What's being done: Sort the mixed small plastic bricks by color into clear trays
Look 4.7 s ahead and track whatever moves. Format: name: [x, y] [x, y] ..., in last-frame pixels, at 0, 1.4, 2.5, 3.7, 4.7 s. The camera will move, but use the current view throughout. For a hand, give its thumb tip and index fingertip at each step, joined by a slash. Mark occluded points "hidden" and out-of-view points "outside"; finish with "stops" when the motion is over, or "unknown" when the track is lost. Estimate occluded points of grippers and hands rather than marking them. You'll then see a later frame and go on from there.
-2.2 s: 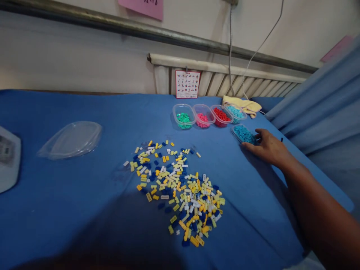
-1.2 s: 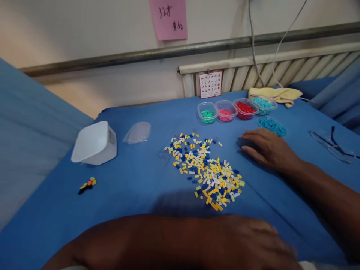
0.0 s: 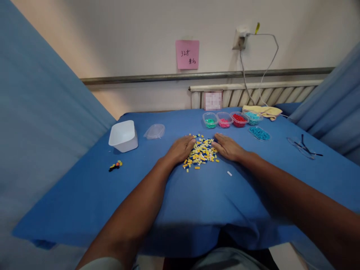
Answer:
clear plastic lid tray: [155, 131] [155, 131] [155, 131] [158, 133] [214, 141]
left hand: [195, 141]/[196, 140] [177, 130]/[186, 132] [214, 161]/[214, 150] [161, 138]/[155, 136] [200, 145]/[203, 144]
right hand: [211, 144]/[213, 138] [189, 141]/[186, 138] [224, 151]/[214, 143] [219, 158]/[213, 156] [226, 145]/[223, 131]

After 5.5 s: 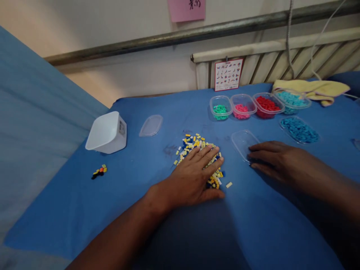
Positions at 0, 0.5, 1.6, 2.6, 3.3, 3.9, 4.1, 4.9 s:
small dark blue brick: hidden hidden hidden hidden hidden [249, 145] [249, 149] [247, 152]
left hand: [227, 200]/[223, 160] [215, 168]/[210, 145] [175, 137]/[175, 147] [187, 179]/[189, 145] [181, 151]/[186, 145] [178, 149]/[173, 158] [179, 149]/[174, 158] [180, 150]/[171, 160]
right hand: [253, 164]/[246, 159] [228, 187]/[223, 187] [226, 179]/[224, 178] [255, 151]/[250, 148] [223, 165]/[218, 164] [255, 149]/[251, 145] [253, 151]/[248, 147] [234, 169]/[228, 169]

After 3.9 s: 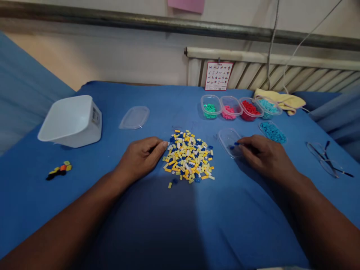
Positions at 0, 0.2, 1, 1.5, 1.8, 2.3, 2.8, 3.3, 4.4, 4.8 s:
small dark blue brick: [236, 144] [237, 148] [235, 151] stops
small dark blue brick: hidden hidden [216, 161] [237, 146] stops
small translucent blue brick: [198, 180] [198, 180] [198, 180] [198, 180] [198, 180] [198, 180] [198, 182] [200, 181] [232, 151] [239, 151]
right hand: [241, 148]/[237, 144] [239, 150]/[235, 146] [221, 166]/[216, 166] [242, 149]/[238, 143] [240, 148]/[235, 144] [210, 181]/[202, 178] [201, 186]/[206, 193] [203, 189]/[202, 187] [236, 156]/[232, 152] [202, 184]/[197, 182]

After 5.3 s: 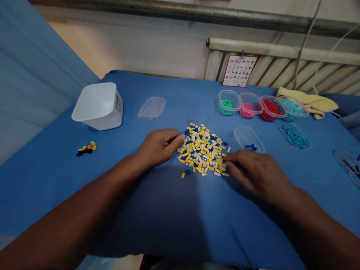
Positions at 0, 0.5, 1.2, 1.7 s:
small dark blue brick: [224, 159] [256, 152] [253, 156] [253, 156]
right hand: [230, 166]/[224, 164] [260, 150]/[255, 148] [206, 175]/[202, 174] [201, 170]/[198, 171]

